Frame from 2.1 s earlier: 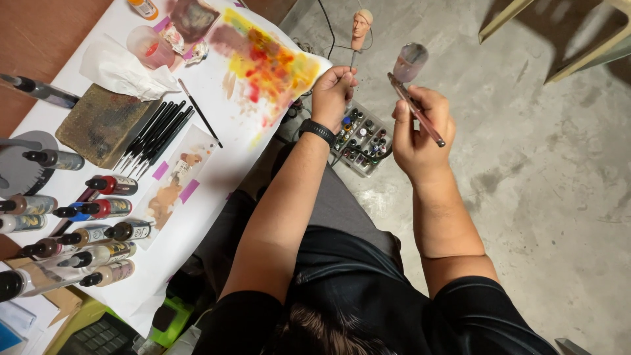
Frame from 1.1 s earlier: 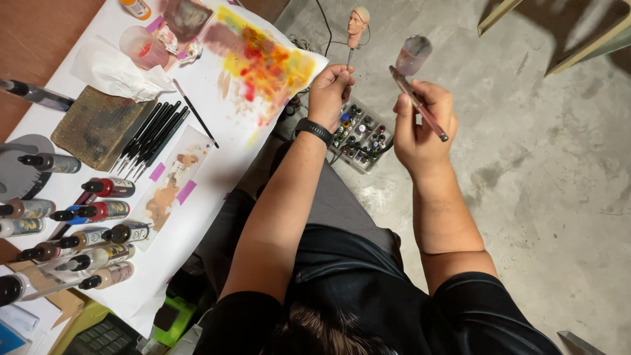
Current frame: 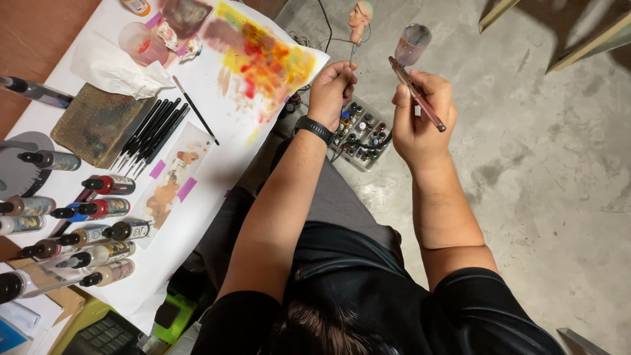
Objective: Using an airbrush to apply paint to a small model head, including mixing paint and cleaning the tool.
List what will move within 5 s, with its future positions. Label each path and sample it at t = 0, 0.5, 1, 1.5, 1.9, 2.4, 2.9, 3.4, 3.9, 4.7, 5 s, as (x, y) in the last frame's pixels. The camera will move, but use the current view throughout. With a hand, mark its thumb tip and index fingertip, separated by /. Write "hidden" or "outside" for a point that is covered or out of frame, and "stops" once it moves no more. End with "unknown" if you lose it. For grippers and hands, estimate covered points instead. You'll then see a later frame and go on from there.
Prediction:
small model head on a stick: (359, 22) (360, 22) (360, 20) (366, 19) (368, 22) (365, 27) (366, 27) (364, 29) stops
red airbrush with paint cup: (413, 90) (406, 93) (418, 100) (424, 104) (427, 98) (423, 92) (413, 94) (417, 93) (426, 90) (421, 93) (417, 95)
right hand: (405, 88)/(416, 79) (399, 91)/(408, 81) (410, 98)/(421, 82) (416, 102)/(427, 85) (418, 96)/(430, 82) (414, 90)/(425, 81) (405, 93)/(417, 83) (408, 92)/(420, 83) (415, 87)/(428, 80) (411, 92)/(422, 85) (408, 93)/(420, 85)

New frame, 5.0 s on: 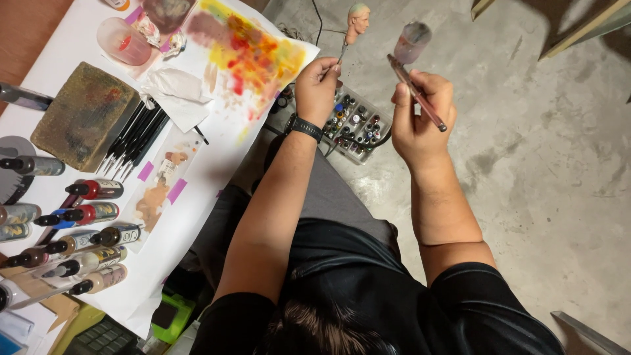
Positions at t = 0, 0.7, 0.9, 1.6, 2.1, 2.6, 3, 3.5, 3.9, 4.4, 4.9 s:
red airbrush with paint cup: (413, 90) (407, 91) (417, 81) (403, 88) (392, 92) (393, 88) (414, 80) (411, 85) (410, 81) (421, 78) (401, 89)
right hand: (404, 88)/(416, 79) (399, 89)/(410, 80) (406, 80)/(419, 72) (394, 87)/(405, 78) (385, 91)/(395, 80) (385, 89)/(396, 78) (403, 79)/(416, 70) (401, 85)/(412, 76) (401, 80)/(413, 71) (411, 75)/(422, 67) (392, 87)/(403, 78)

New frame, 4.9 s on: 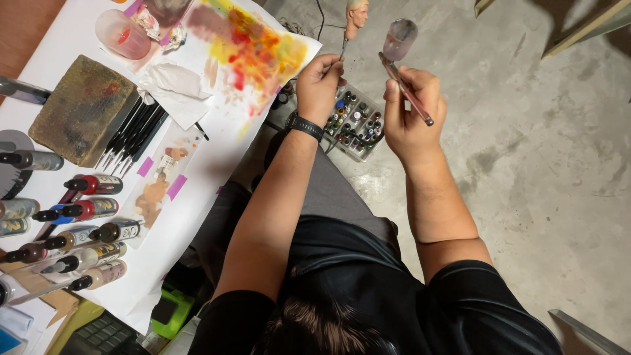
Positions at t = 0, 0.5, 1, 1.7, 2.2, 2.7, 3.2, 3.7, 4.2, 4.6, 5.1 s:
red airbrush with paint cup: (403, 85) (410, 86) (404, 86) (393, 83) (394, 83) (401, 90) (416, 90) (408, 82) (399, 78) (400, 75) (412, 71)
right hand: (394, 83)/(405, 74) (402, 84)/(413, 68) (396, 85)/(406, 76) (383, 82)/(394, 72) (386, 84)/(396, 75) (395, 88)/(404, 80) (408, 87)/(419, 70) (398, 80)/(410, 71) (390, 78)/(401, 67) (391, 72)/(402, 62) (400, 70)/(412, 62)

